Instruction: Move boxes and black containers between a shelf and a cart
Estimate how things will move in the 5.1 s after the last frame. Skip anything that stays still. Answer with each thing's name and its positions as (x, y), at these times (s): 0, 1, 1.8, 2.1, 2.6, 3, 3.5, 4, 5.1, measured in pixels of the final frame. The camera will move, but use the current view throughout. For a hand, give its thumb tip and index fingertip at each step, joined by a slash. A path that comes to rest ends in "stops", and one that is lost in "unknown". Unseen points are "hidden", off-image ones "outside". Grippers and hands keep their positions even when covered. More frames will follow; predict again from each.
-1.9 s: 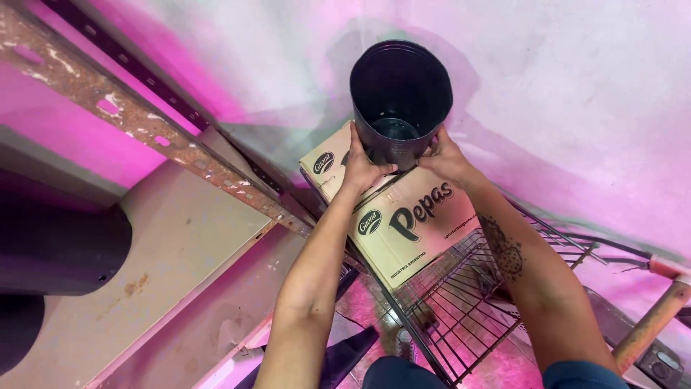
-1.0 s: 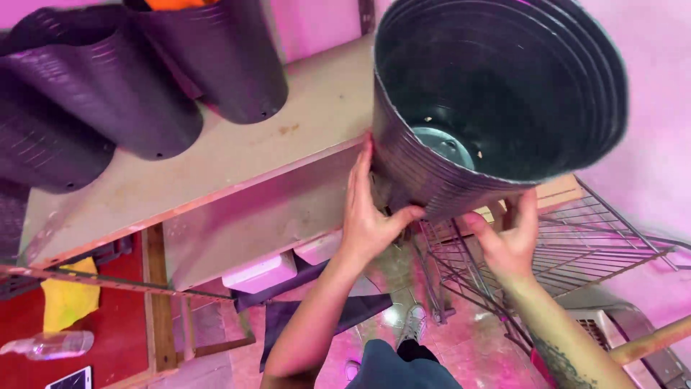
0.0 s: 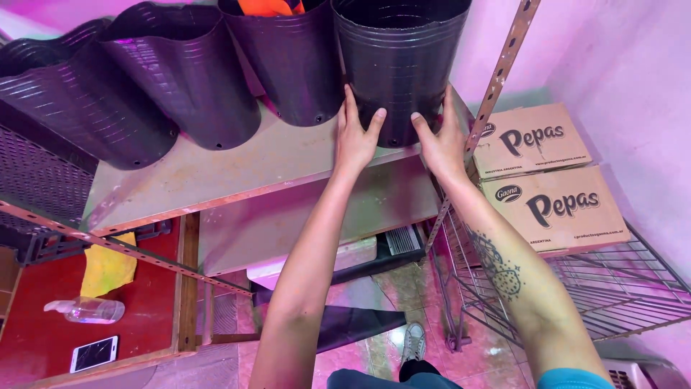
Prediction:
black plastic pot: (399, 67) (385, 45) (381, 78) stops
left hand: (382, 109)/(347, 85) (369, 81)/(339, 61) (309, 238)/(296, 210) (272, 332)/(263, 303) outside outside outside outside (500, 289)/(477, 256)
right hand: (413, 114)/(449, 83) (401, 78)/(428, 47) (420, 231)/(427, 199) (432, 331)/(435, 294) outside/(449, 388) outside outside outside (599, 285)/(625, 269)

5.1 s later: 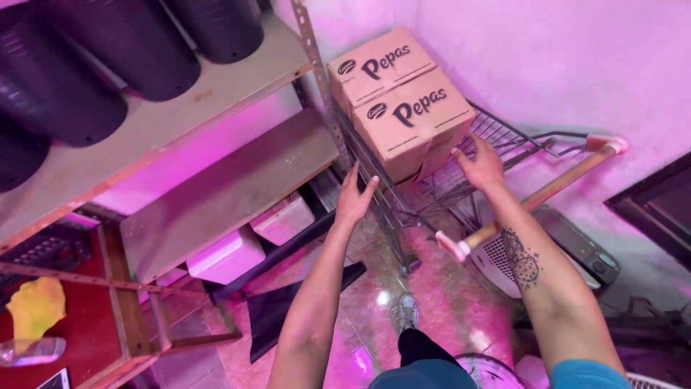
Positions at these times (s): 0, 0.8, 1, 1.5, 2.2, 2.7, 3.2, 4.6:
Pepas cardboard box: (413, 121) (408, 122) (411, 122) (449, 67) (297, 209) (192, 307) (169, 272) (160, 244)
left hand: (376, 178)/(359, 163) (386, 153)/(364, 158) (387, 155)/(367, 159) (401, 119)/(371, 111) (238, 339)/(184, 269) outside (183, 366)/(154, 357) (162, 299)/(144, 305)
right hand: (450, 149)/(468, 133) (448, 118)/(462, 110) (449, 119)/(462, 109) (524, 49)/(526, 36) (415, 233)/(418, 159) (274, 298)/(287, 287) (243, 272)/(259, 274) (208, 248)/(224, 238)

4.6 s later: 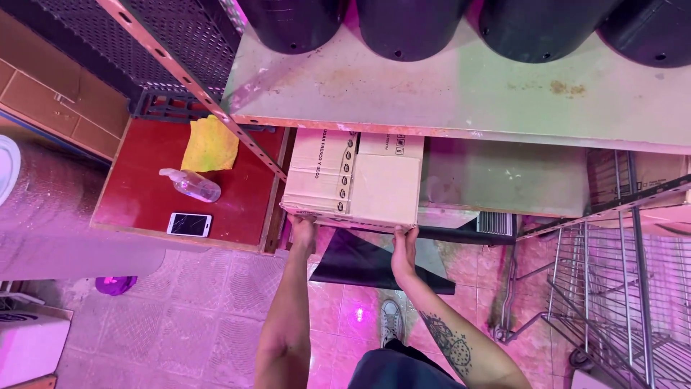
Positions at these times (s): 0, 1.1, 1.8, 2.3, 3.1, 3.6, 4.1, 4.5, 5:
Pepas cardboard box with a small tear: (656, 192) (656, 192) (656, 192) outside outside outside outside (567, 366) (509, 224)
left hand: (316, 218)/(297, 208) (489, 385)/(489, 353) outside/(674, 237) outside/(676, 183) outside outside outside outside/(438, 387) (422, 311)/(411, 293)
right hand: (400, 225)/(413, 218) outside outside outside outside outside unknown

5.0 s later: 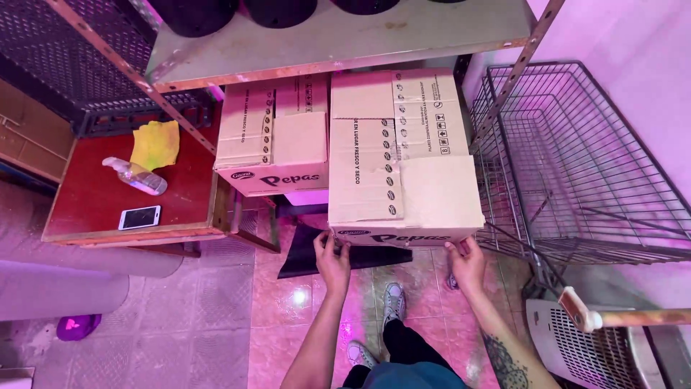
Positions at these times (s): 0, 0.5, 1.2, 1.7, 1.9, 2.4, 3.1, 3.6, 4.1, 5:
Pepas cardboard box with a small tear: (402, 157) (391, 145) (390, 133) stops
left hand: (349, 245)/(336, 231) (357, 227)/(339, 212) (360, 186)/(340, 181) (361, 182)/(337, 182) (348, 204)/(336, 199) (288, 296)/(278, 273) outside/(241, 375) outside (265, 372)/(241, 338) (254, 210)/(233, 204)
right hand: (444, 245)/(456, 228) (433, 218)/(443, 202) (427, 188)/(438, 172) (428, 184)/(445, 171) (429, 199)/(440, 187) (429, 276)/(433, 252) outside/(461, 358) outside/(484, 386) (379, 363)/(394, 325) (328, 209)/(343, 193)

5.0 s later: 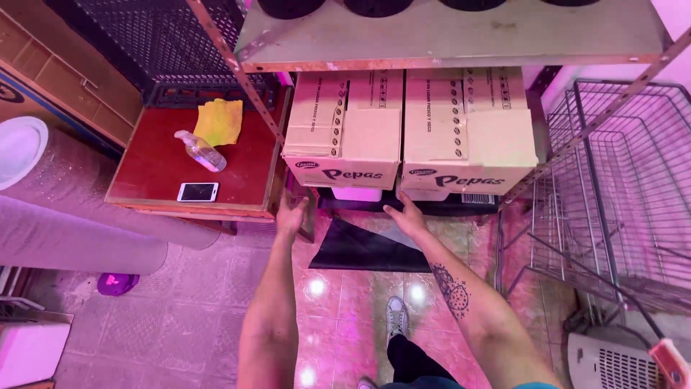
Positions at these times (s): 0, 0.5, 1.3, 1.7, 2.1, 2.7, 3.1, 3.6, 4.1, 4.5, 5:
Pepas cardboard box: (345, 130) (341, 134) (329, 199) (364, 346) outside outside outside outside outside outside outside
left hand: (309, 198)/(287, 189) (303, 183)/(290, 168) (265, 256)/(244, 219) outside/(238, 325) outside outside outside (657, 152)/(635, 111) (640, 124)/(627, 90) (615, 131)/(604, 101) (621, 134)/(590, 124)
right hand: (384, 207)/(399, 193) (371, 190)/(387, 183) (386, 279)/(408, 233) (457, 367)/(477, 306) outside unknown

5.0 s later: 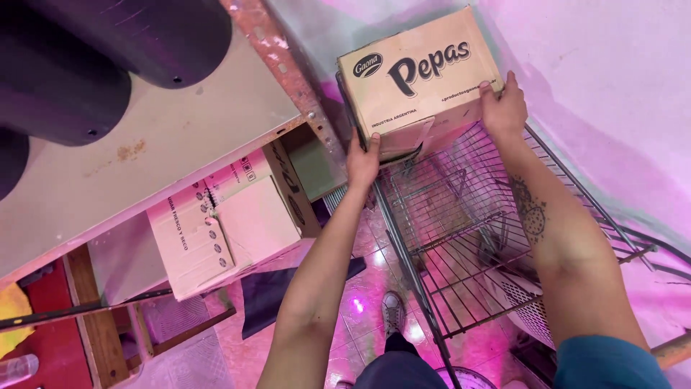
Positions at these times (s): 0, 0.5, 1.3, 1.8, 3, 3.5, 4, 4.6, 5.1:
Pepas cardboard box: (421, 84) (385, 130) stops
Pepas cardboard box with a small tear: (230, 219) (230, 219) (230, 219) (237, 210) outside outside outside (614, 179) (488, 174)
left hand: (377, 135)/(355, 127) (302, 300)/(298, 278) (214, 325)/(187, 306) (240, 273)/(203, 255) outside unknown
right hand: (483, 83)/(510, 72) (432, 207)/(448, 184) (296, 282)/(318, 244) (299, 252)/(316, 221) outside unknown

